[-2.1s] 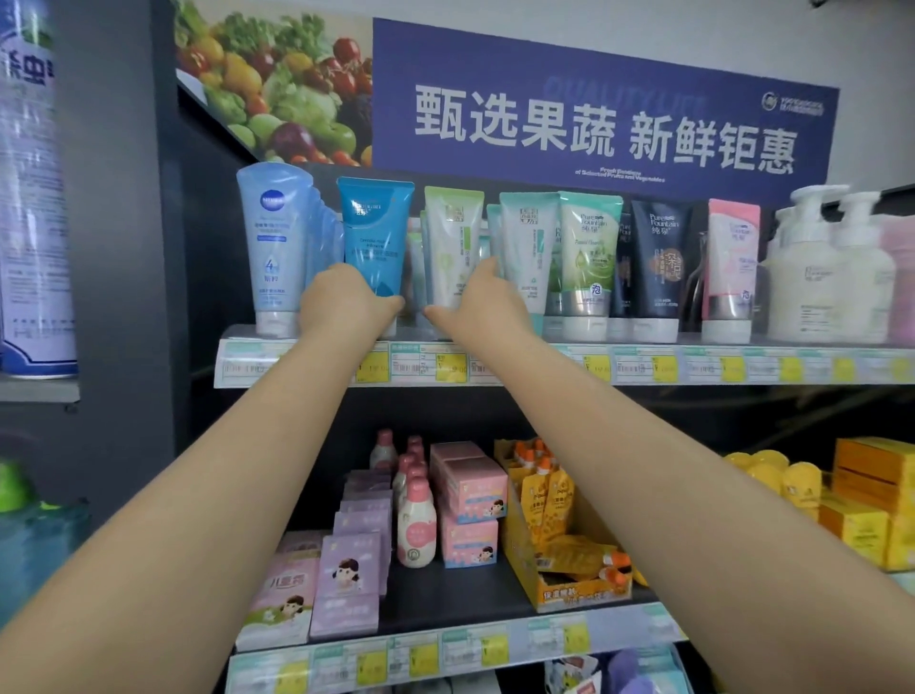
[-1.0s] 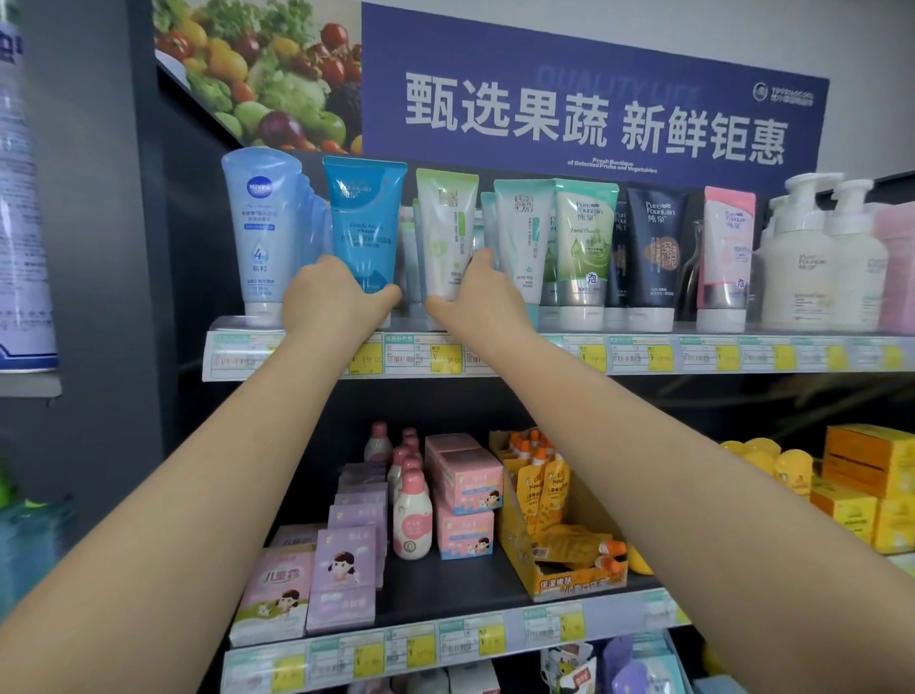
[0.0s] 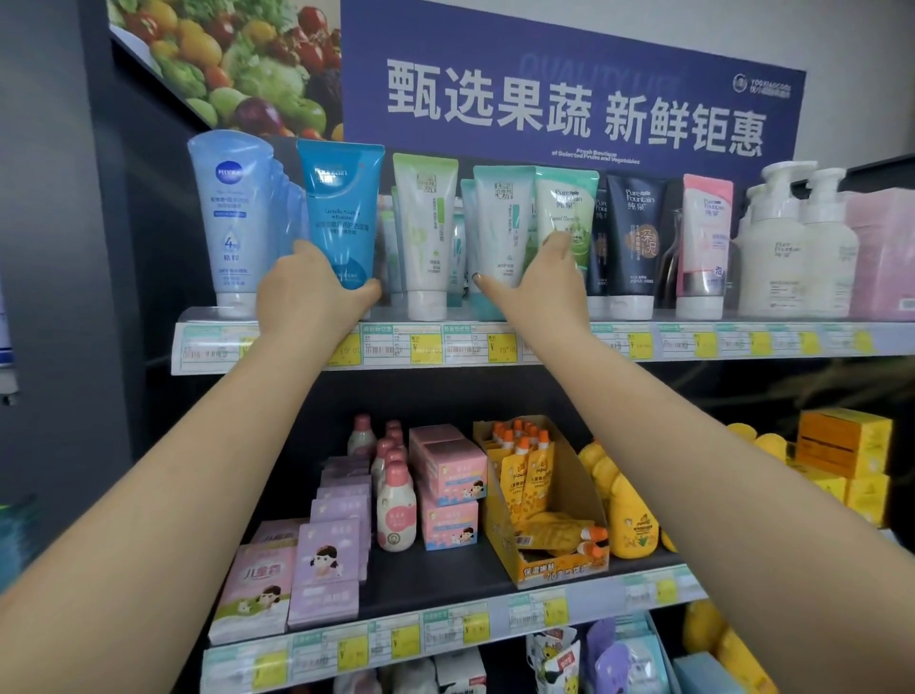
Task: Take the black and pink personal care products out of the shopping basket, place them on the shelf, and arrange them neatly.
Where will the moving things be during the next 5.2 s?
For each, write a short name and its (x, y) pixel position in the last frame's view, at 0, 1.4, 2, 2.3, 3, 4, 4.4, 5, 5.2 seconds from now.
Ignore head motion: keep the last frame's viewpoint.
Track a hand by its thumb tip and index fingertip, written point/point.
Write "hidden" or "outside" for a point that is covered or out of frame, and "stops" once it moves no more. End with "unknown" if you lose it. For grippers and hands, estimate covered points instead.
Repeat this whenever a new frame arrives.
left hand: (373, 276)/(313, 260) (371, 275)/(315, 267) (370, 272)/(313, 267) (373, 271)/(314, 268) (374, 271)/(314, 268) (471, 249)/(417, 231) (586, 269)/(559, 256) (664, 245)/(644, 256) (647, 237)/(605, 254)
right hand: (478, 270)/(539, 245) (536, 285)/(591, 259) (541, 281)/(589, 255) (610, 250)/(657, 228) (605, 289)/(652, 270) (677, 278)/(718, 258) (707, 252)/(736, 242) (657, 222)/(633, 242) (650, 222)/(633, 246)

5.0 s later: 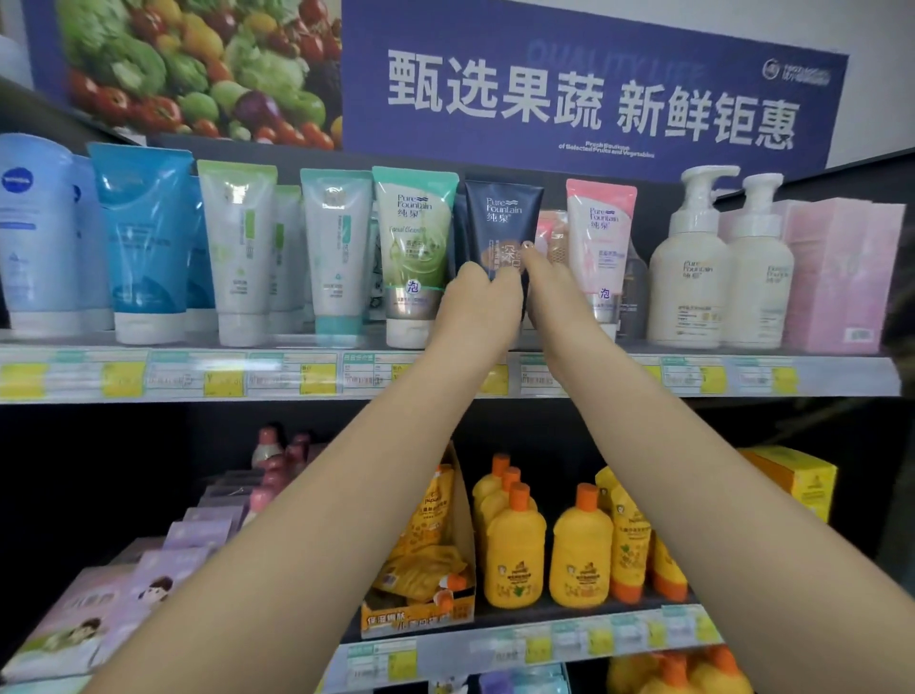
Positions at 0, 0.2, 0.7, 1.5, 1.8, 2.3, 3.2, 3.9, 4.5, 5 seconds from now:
left hand: (506, 266)/(501, 277) (503, 255)/(476, 271) (501, 231)/(483, 263) (491, 229)/(481, 261) (478, 234)/(473, 262) (493, 226)/(488, 255) (470, 225)/(505, 237) (472, 223)/(516, 234) (467, 215)/(512, 247) (509, 223)/(487, 259)
right hand: (504, 238)/(512, 257) (515, 237)/(499, 263) (502, 217)/(482, 253) (497, 228)/(480, 257) (493, 226)/(478, 257) (506, 223)/(486, 250) (505, 221)/(481, 250) (500, 221)/(472, 250) (499, 214)/(480, 246) (517, 230)/(512, 253)

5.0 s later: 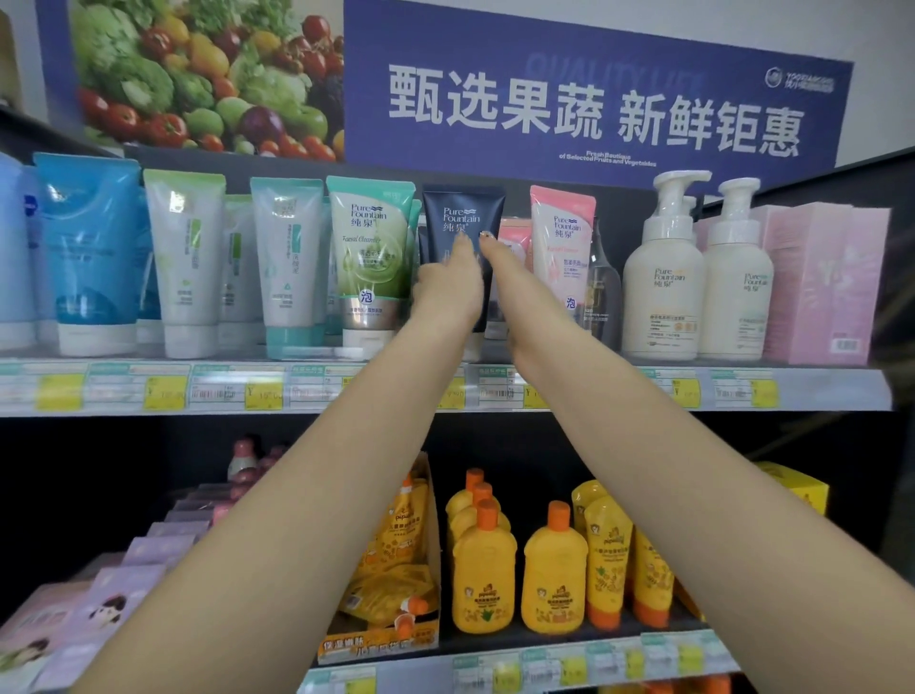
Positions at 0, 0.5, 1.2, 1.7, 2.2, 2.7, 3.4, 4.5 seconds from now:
left hand: (466, 230)/(452, 268) (360, 280)/(337, 253) (372, 257)/(361, 268) (375, 260)/(359, 266) (390, 239)/(376, 262) (385, 240)/(382, 269) (382, 256)/(373, 260) (319, 301)/(271, 283)
right hand: (471, 237)/(474, 261) (414, 250)/(409, 261) (379, 230)/(358, 252) (376, 233)/(359, 255) (382, 234)/(358, 252) (381, 234)/(358, 259) (385, 222)/(364, 248) (245, 230)/(296, 258)

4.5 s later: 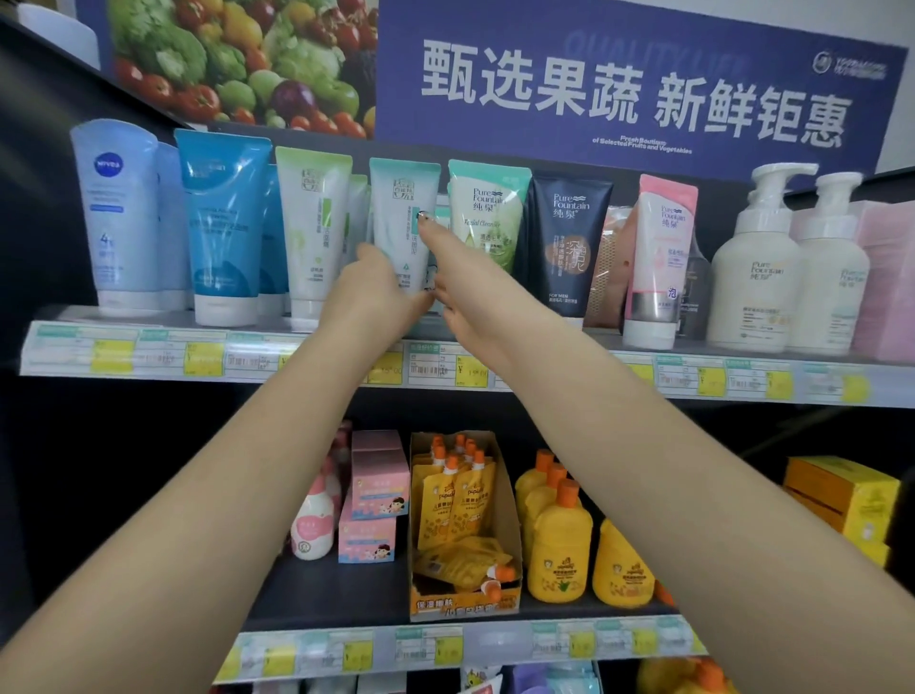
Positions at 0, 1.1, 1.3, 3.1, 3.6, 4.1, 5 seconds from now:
left hand: (432, 282)/(381, 263) (384, 205)/(407, 225) (385, 206)/(404, 224) unknown
right hand: (393, 212)/(410, 239) (393, 192)/(379, 226) (394, 191)/(383, 224) (303, 193)/(283, 239) (308, 208)/(286, 232) (309, 215)/(291, 243) (409, 286)/(397, 286)

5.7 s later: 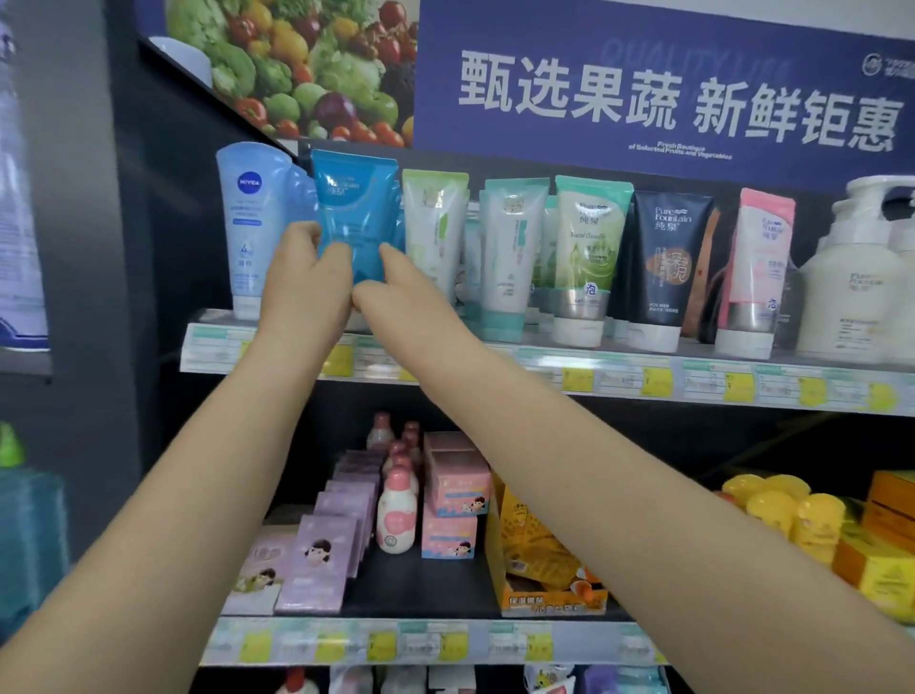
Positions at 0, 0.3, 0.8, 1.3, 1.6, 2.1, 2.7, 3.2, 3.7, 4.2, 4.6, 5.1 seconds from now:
left hand: (334, 242)/(333, 221) (348, 253)/(339, 240) (346, 254)/(336, 237) (342, 289)/(346, 252) (273, 284)/(240, 235) (293, 293)/(238, 285) (278, 295)/(232, 280) (274, 298)/(235, 280) (271, 295)/(238, 284) (267, 305)/(224, 286) (366, 497)/(330, 400) outside
right hand: (358, 300)/(346, 274) (354, 304)/(347, 293) (351, 310)/(338, 301) (342, 326)/(336, 287) (375, 355)/(366, 290) (364, 349)/(355, 297) (358, 321)/(360, 277) (365, 318)/(364, 279) (379, 315)/(379, 277) (398, 314)/(395, 279) (402, 514)/(405, 423) outside

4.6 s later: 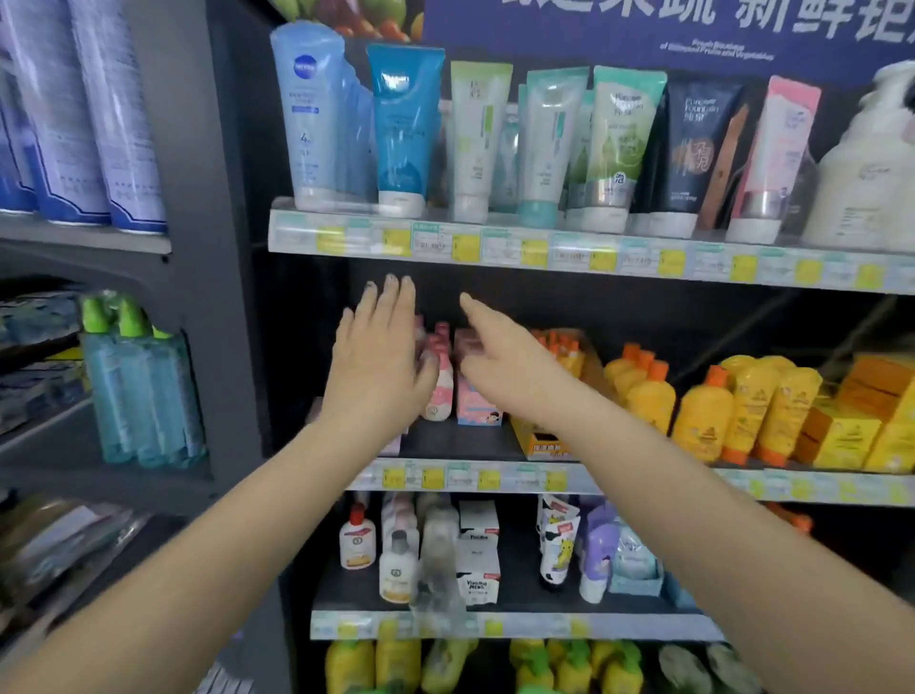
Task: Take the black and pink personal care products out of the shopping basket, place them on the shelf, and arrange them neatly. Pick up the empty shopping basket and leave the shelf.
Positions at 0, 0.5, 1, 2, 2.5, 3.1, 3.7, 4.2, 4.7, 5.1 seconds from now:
left hand: (432, 347)/(400, 271) outside/(457, 610) outside outside outside outside outside outside outside outside
right hand: (464, 355)/(460, 291) outside/(505, 619) outside outside outside outside outside unknown

